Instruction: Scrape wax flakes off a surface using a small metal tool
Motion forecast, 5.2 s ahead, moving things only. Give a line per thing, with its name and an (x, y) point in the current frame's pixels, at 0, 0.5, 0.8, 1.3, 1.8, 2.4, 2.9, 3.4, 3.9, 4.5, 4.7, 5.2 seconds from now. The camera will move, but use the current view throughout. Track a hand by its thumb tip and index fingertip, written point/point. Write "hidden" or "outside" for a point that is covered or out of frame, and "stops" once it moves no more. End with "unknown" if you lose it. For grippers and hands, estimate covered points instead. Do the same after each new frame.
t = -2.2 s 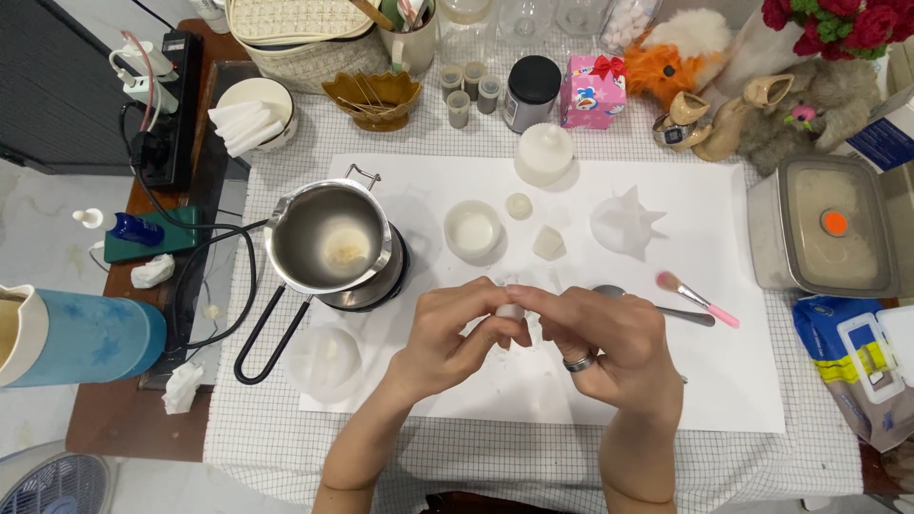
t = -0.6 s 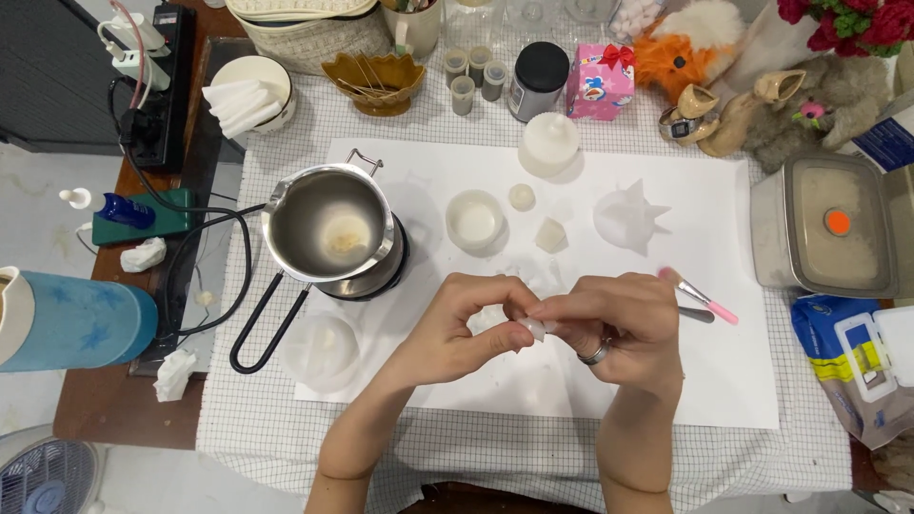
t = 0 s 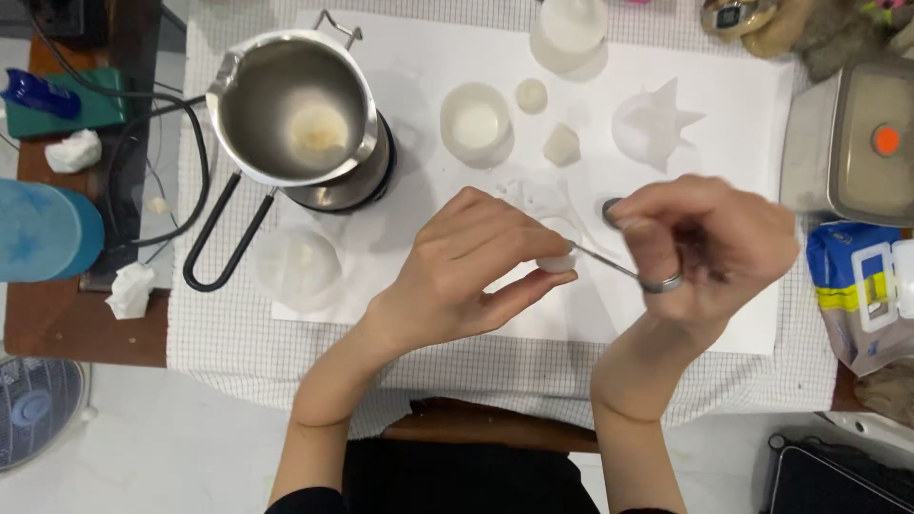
small white wax piece: (556, 263) (435, 277) (438, 281) (438, 281) (463, 296) stops
small metal craft knife: (611, 264) (531, 323) (508, 340) (506, 329) (505, 306) (485, 307) (483, 307) (485, 307) (483, 307) (495, 302) (485, 305) (481, 310)
left hand: (570, 263)/(556, 255) (442, 285)/(438, 265) (447, 288)/(443, 268) (445, 287)/(443, 266) (468, 303)/(460, 286) (469, 297)/(454, 288) (465, 297)/(459, 289) (465, 295)/(459, 289) (464, 295)/(460, 290) (468, 297)/(457, 283) (466, 299)/(463, 281) (469, 299)/(459, 288)
right hand: (637, 213)/(624, 202) (555, 322)/(533, 292) (522, 353)/(512, 349) (530, 349)/(511, 332) (520, 322)/(514, 312) (531, 350)/(494, 314) (530, 363)/(493, 313) (538, 360)/(495, 312) (526, 352)/(496, 313) (524, 337)/(503, 306) (519, 342)/(493, 310) (520, 351)/(489, 315)

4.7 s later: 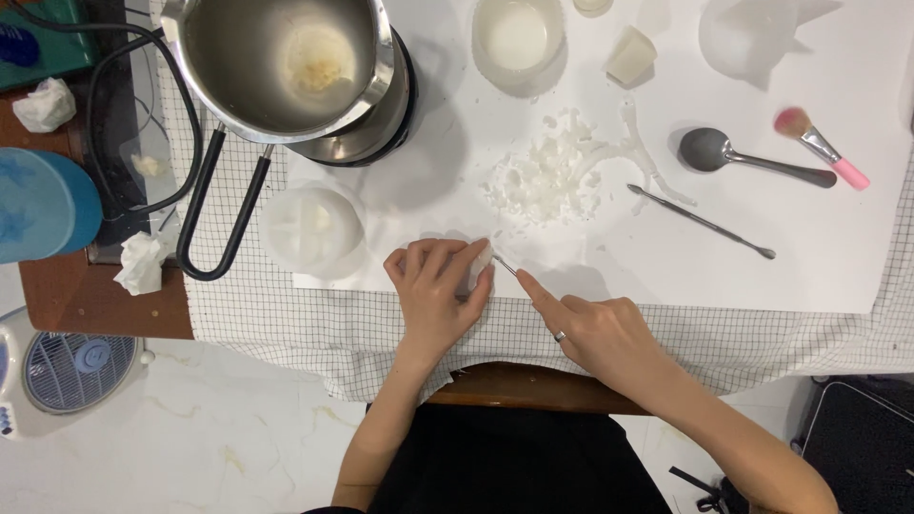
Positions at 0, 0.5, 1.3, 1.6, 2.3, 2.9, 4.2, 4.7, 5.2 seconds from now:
left hand: (492, 267)/(486, 246) (496, 266)/(483, 255) (492, 264)/(490, 251) (487, 258)/(477, 247) (488, 260)/(479, 252) (484, 260)/(480, 248) (488, 261)/(481, 251) (479, 258)/(481, 248) (476, 255)/(476, 246)
right hand: (555, 312)/(524, 277) (556, 318)/(519, 281) (552, 302)/(527, 275) (543, 306)/(519, 274) (555, 323)/(517, 277) (545, 307)/(521, 267) (560, 306)/(522, 271) (548, 286)/(523, 266) (538, 294)/(514, 264)

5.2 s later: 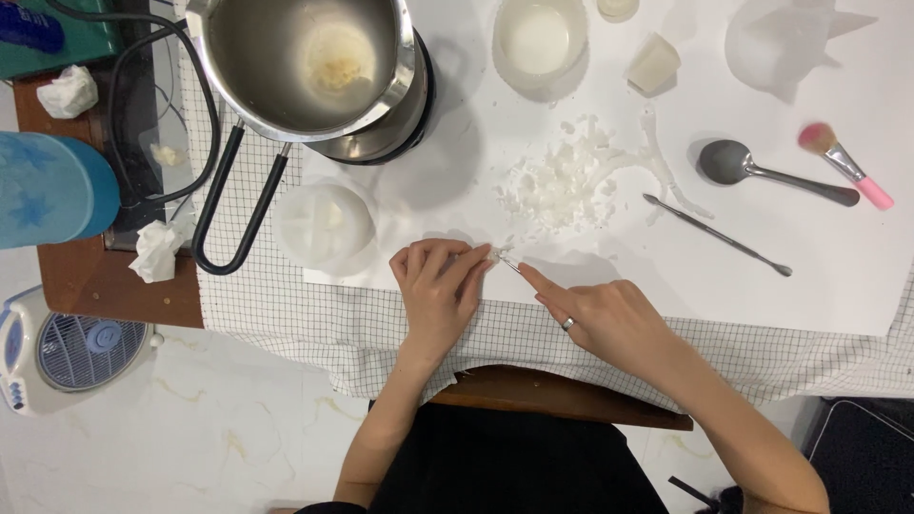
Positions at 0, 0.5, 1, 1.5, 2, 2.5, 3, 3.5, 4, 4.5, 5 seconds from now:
right hand: (548, 300)/(526, 268) (562, 305)/(527, 272) (564, 305)/(528, 269) (558, 294)/(536, 273) (561, 309)/(535, 274) (572, 307)/(529, 271) (573, 305)/(530, 265) (578, 298)/(538, 266) (577, 311)/(534, 269) (576, 313)/(530, 271) (589, 289)/(536, 255)

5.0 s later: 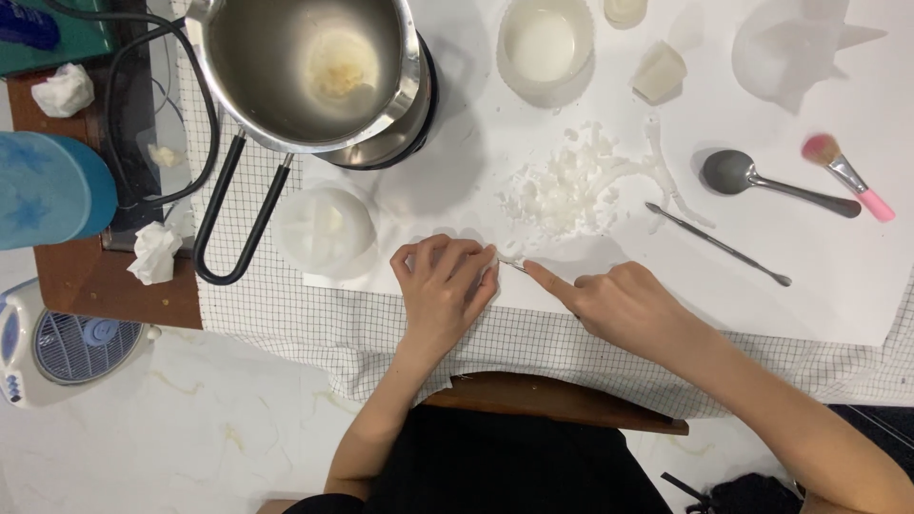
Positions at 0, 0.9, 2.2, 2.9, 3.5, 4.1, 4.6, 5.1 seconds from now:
right hand: (590, 295)/(538, 259) (572, 311)/(523, 274) (577, 321)/(532, 274) (562, 308)/(520, 267) (549, 305)/(517, 269) (554, 311)/(533, 286) (554, 316)/(519, 277) (540, 319)/(507, 284)

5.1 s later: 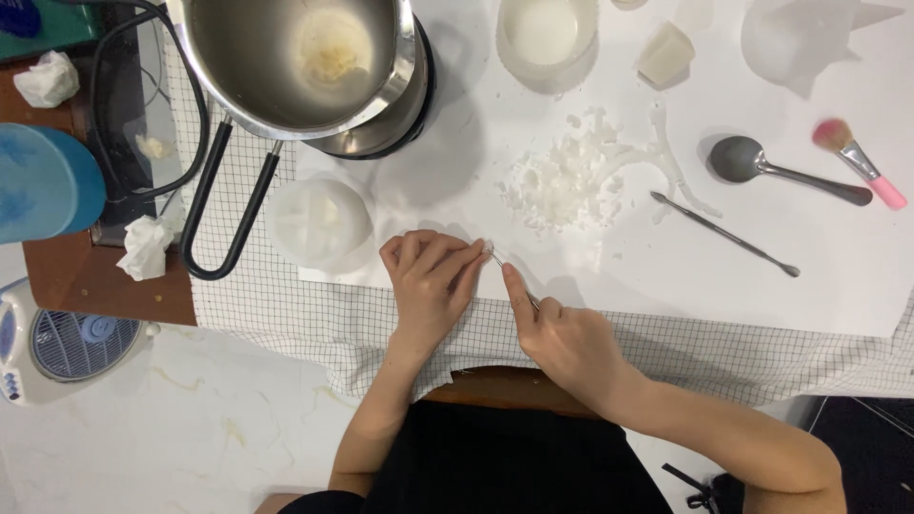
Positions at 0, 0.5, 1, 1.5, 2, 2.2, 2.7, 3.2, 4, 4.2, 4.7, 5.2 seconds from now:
small metal craft knife: (508, 268) (506, 262) (527, 294) (500, 258) (527, 248) (528, 262) (512, 264) (507, 258) (503, 247) (504, 249) (508, 254) (515, 265)
left hand: (484, 251)/(484, 244) (494, 296)/(505, 266) (486, 288)/(498, 252) (491, 257)/(479, 245) (478, 264)/(481, 254) (499, 252)/(495, 246) (488, 264)/(478, 235) (496, 284)/(504, 265) (498, 285)/(509, 253) (497, 284)/(507, 255) (502, 268)/(499, 242) (492, 250)/(485, 242)
right hand: (544, 312)/(509, 276) (539, 314)/(516, 276) (526, 303)/(504, 269) (541, 305)/(510, 261) (550, 287)/(535, 256) (553, 300)/(536, 269) (544, 315)/(518, 276) (550, 312)/(516, 269) (549, 308)/(515, 264) (548, 310)/(514, 267) (552, 301)/(518, 257) (541, 309)/(524, 273)

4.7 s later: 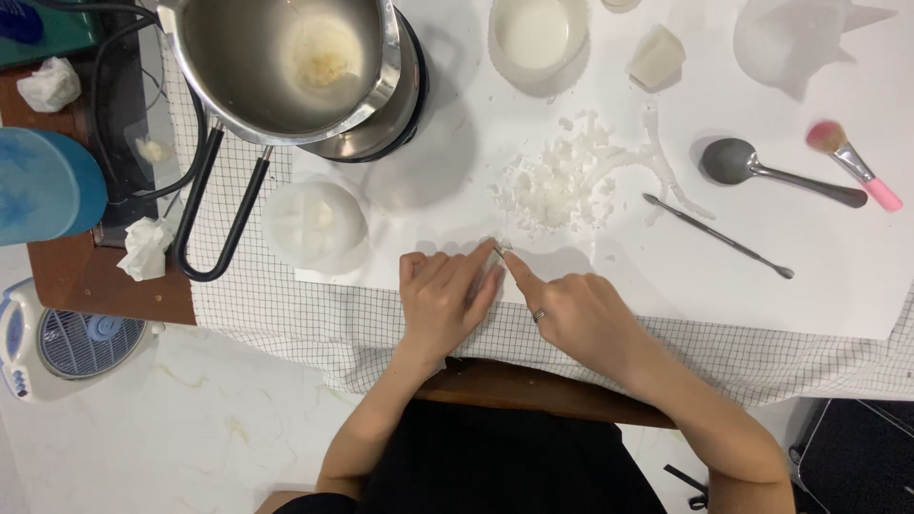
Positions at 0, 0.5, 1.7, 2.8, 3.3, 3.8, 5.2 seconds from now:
small metal craft knife: (503, 256) (509, 267) (498, 262) (519, 292) (494, 262) (539, 273) (507, 264)
left hand: (495, 270)/(493, 244) (486, 252)/(479, 244) (478, 251)/(478, 249) (480, 253)/(479, 248) (475, 254)/(480, 246) (481, 244)/(482, 243) (489, 251)/(486, 247)
right hand: (546, 303)/(513, 259) (534, 311)/(519, 275) (537, 313)/(505, 269) (533, 302)/(502, 262) (545, 305)/(503, 272) (571, 315)/(547, 286) (529, 305)/(513, 277)

